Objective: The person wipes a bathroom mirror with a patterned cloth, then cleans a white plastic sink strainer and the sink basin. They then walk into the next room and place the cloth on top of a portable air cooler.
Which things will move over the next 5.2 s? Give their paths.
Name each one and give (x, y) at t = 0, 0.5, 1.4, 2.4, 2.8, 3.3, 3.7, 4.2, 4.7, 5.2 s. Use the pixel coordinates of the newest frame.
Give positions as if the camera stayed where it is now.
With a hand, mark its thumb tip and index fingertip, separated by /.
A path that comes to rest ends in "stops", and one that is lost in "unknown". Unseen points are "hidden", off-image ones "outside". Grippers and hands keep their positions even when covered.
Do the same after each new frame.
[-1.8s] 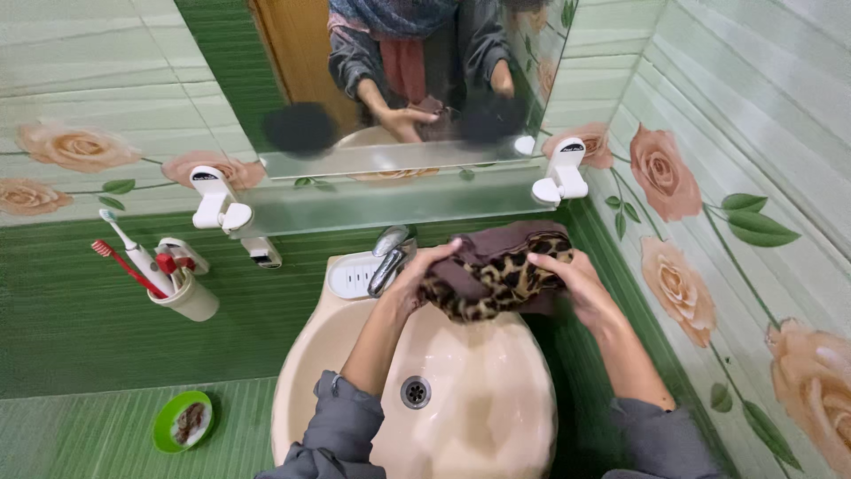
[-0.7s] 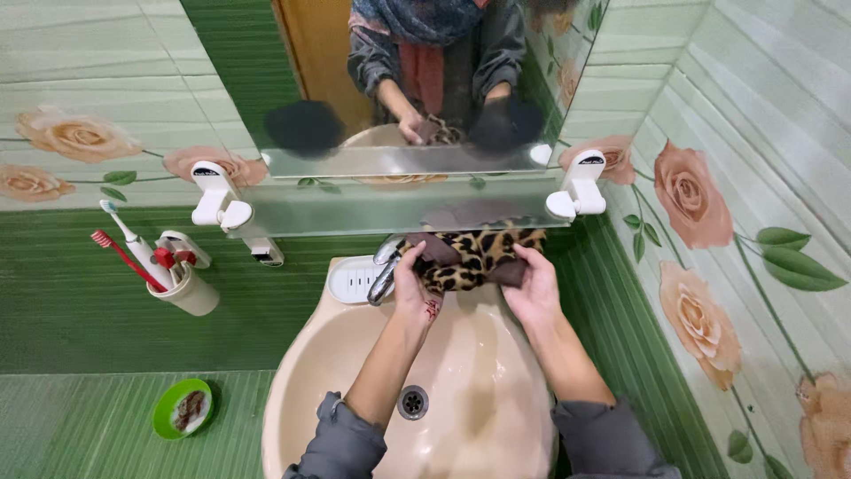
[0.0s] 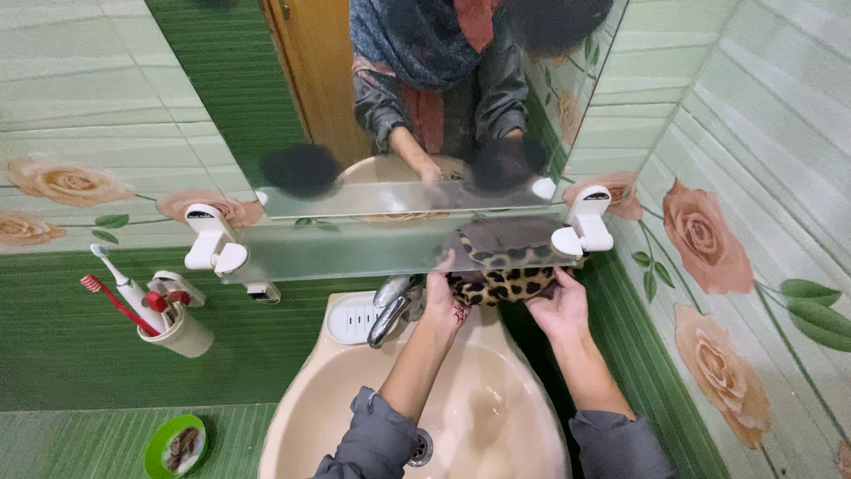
leopard-print and brown cloth: (508, 266) (486, 275) (533, 280) (467, 285) (470, 284) (432, 276) (427, 285) (420, 261) (392, 277) (395, 263)
left hand: (452, 249)/(470, 249) (426, 268)/(441, 260) (473, 270)/(493, 266) (407, 283)/(429, 272) (408, 279)/(431, 268) (368, 276)/(399, 261) (351, 282)/(375, 271) (346, 258)/(369, 253) (320, 277)/(342, 273) (328, 264)/(346, 261)
right hand: (555, 265)/(538, 254) (529, 264)/(519, 255) (583, 272)/(583, 261) (508, 277)/(498, 267) (520, 282)/(506, 268) (481, 270)/(463, 266) (479, 281)/(459, 275) (479, 261)/(458, 255) (451, 276)/(423, 265) (447, 269)/(425, 254)

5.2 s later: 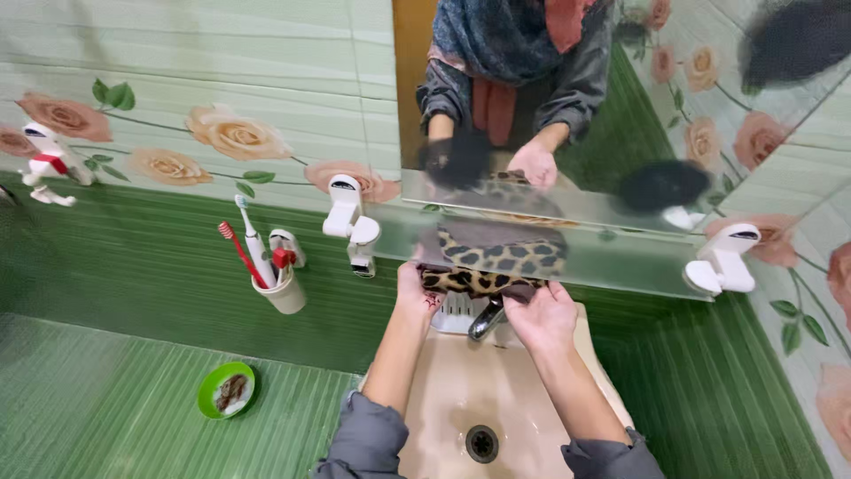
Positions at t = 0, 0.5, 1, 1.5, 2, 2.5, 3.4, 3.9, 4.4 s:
leopard-print and brown cloth: (492, 261) (446, 269) (448, 275) (435, 256) (402, 275) (390, 290) (492, 310) (518, 303) (508, 256)
left hand: (420, 249)/(438, 250) (377, 259)/(394, 255) (381, 258)/(397, 256) (368, 250)/(383, 239) (346, 267)/(364, 256) (327, 286)/(347, 275) (412, 292)/(438, 288) (428, 276)/(443, 261) (428, 224)/(420, 201)
right hand: (550, 276)/(530, 257) (503, 278)/(475, 259) (505, 287)/(478, 265) (481, 268)/(458, 246) (454, 280)/(427, 262) (449, 295)/(420, 279) (570, 332)/(529, 317) (630, 326)/(592, 298) (567, 271)/(603, 228)

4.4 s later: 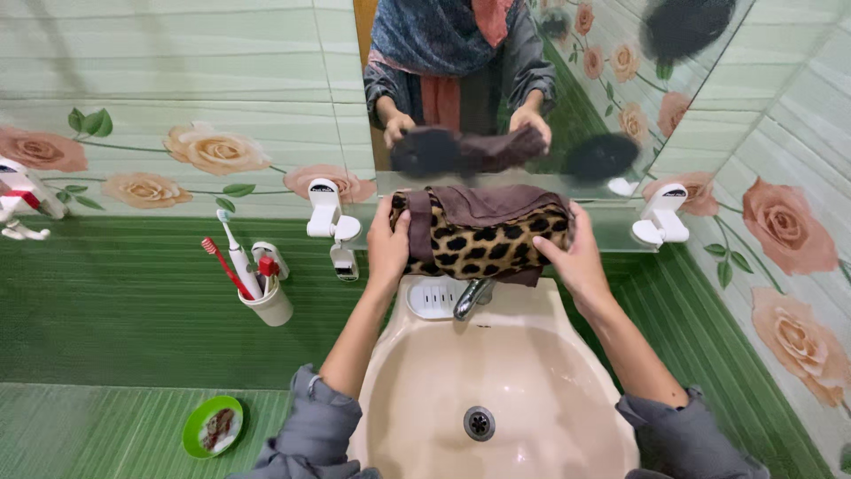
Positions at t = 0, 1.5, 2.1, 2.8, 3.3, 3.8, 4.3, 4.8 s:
leopard-print and brown cloth: (481, 233) (523, 227) (371, 227) (359, 222) (398, 223) (460, 221) (513, 223) (596, 226)
left hand: (406, 213)/(397, 194) (499, 245)/(523, 220) (340, 251)/(356, 213) (341, 253)/(349, 206) (383, 250)/(389, 208) (446, 249)/(453, 207) (499, 254)/(508, 207) (579, 263)/(589, 213)
right hand: (534, 238)/(560, 198) (557, 257)/(538, 219) (387, 271)/(379, 216) (405, 242)/(373, 214) (444, 239)/(414, 213) (507, 239)/(477, 213) (562, 244)/(534, 217) (647, 257)/(615, 222)

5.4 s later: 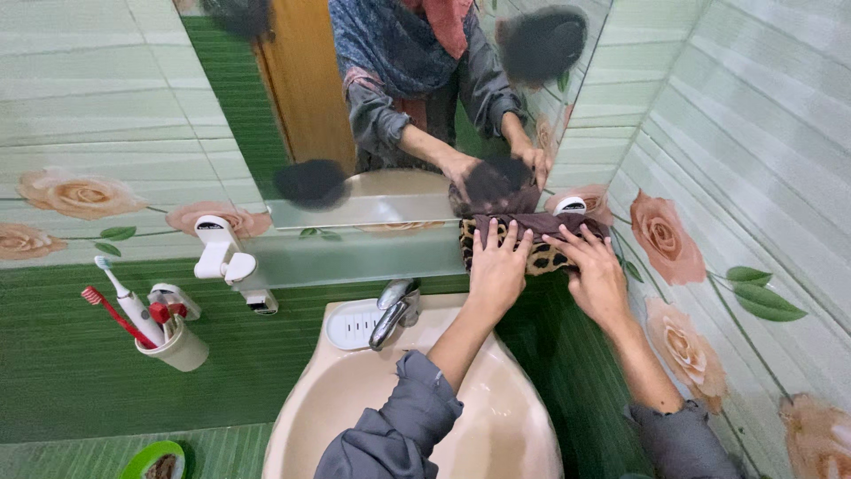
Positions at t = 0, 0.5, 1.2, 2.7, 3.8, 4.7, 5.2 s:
leopard-print and brown cloth: (535, 242) (483, 249) (400, 251) (291, 270) (378, 377) (443, 402) (468, 415)
white slotted plastic soap dish (strainer): (352, 326) (352, 326) (352, 326) (352, 326) (352, 326) (369, 323) (368, 358)
left hand: (516, 268)/(528, 229) (461, 274)/(476, 236) (374, 279)/(391, 241) (271, 303)/(279, 262) (369, 382)/(360, 348) (352, 329)/(336, 334) (347, 370)/(336, 361)
right hand: (578, 273)/(547, 237) (518, 278)/(491, 242) (435, 279)/(403, 245) (340, 289)/(307, 265) (386, 388)/(373, 339) (440, 418)/(453, 381) (460, 429)/(474, 390)

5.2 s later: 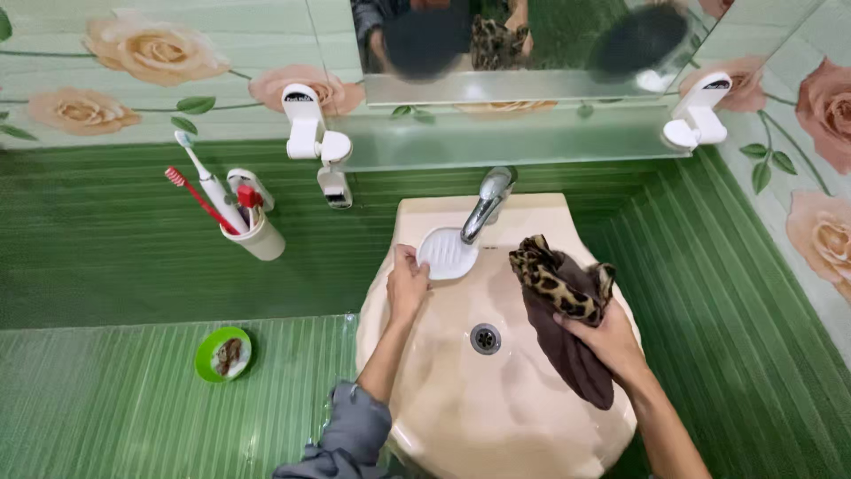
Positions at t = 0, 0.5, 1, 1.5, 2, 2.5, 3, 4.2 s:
leopard-print and brown cloth: (564, 306) (589, 308) (638, 293) (581, 332) (588, 331) (587, 321) (570, 318) (571, 327)
white slotted plastic soap dish (strainer): (447, 253) (497, 291) (535, 279) (546, 272) (553, 280) (537, 276) (519, 273) (532, 268)
left hand: (425, 264)/(414, 255) (467, 309)/(468, 281) (508, 287)/(495, 272) (493, 270)/(497, 257) (496, 276)/(507, 266) (502, 277)/(514, 268) (477, 271)/(472, 246) (479, 268)/(494, 256)
right hand: (558, 318)/(569, 284) (597, 314)/(595, 286) (625, 290)/(650, 251) (586, 342)/(539, 313) (591, 342)/(538, 321) (568, 313)/(532, 283) (575, 325)/(544, 289) (560, 319)/(513, 299)

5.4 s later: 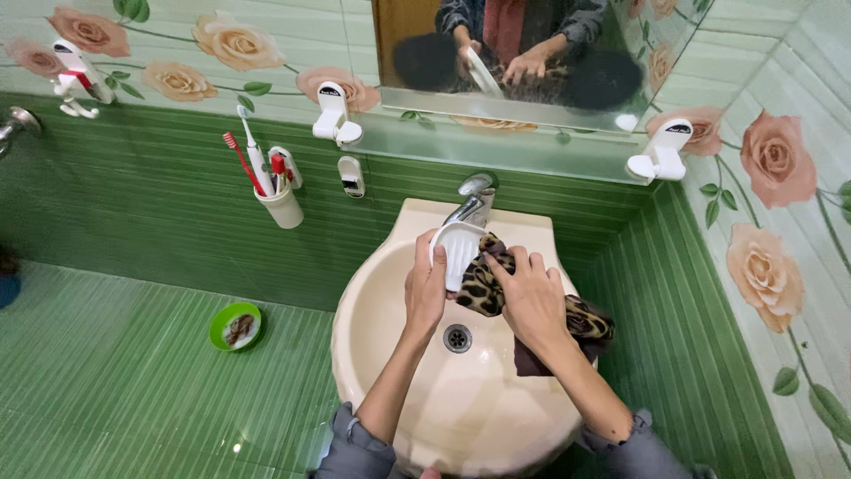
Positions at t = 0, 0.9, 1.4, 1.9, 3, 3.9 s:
leopard-print and brown cloth: (519, 301) (512, 318) (545, 301) (527, 270) (512, 305) (519, 311)
left hand: (438, 241)/(445, 232) (432, 255)/(439, 243) (428, 255)/(437, 241) (433, 254)/(445, 245) (444, 258)/(463, 251) (435, 248)/(447, 234)
right hand: (516, 297)/(488, 256) (507, 307)/(494, 279) (542, 271)/(540, 263) (530, 290)/(521, 238) (492, 282)/(483, 256) (512, 298)/(483, 270)

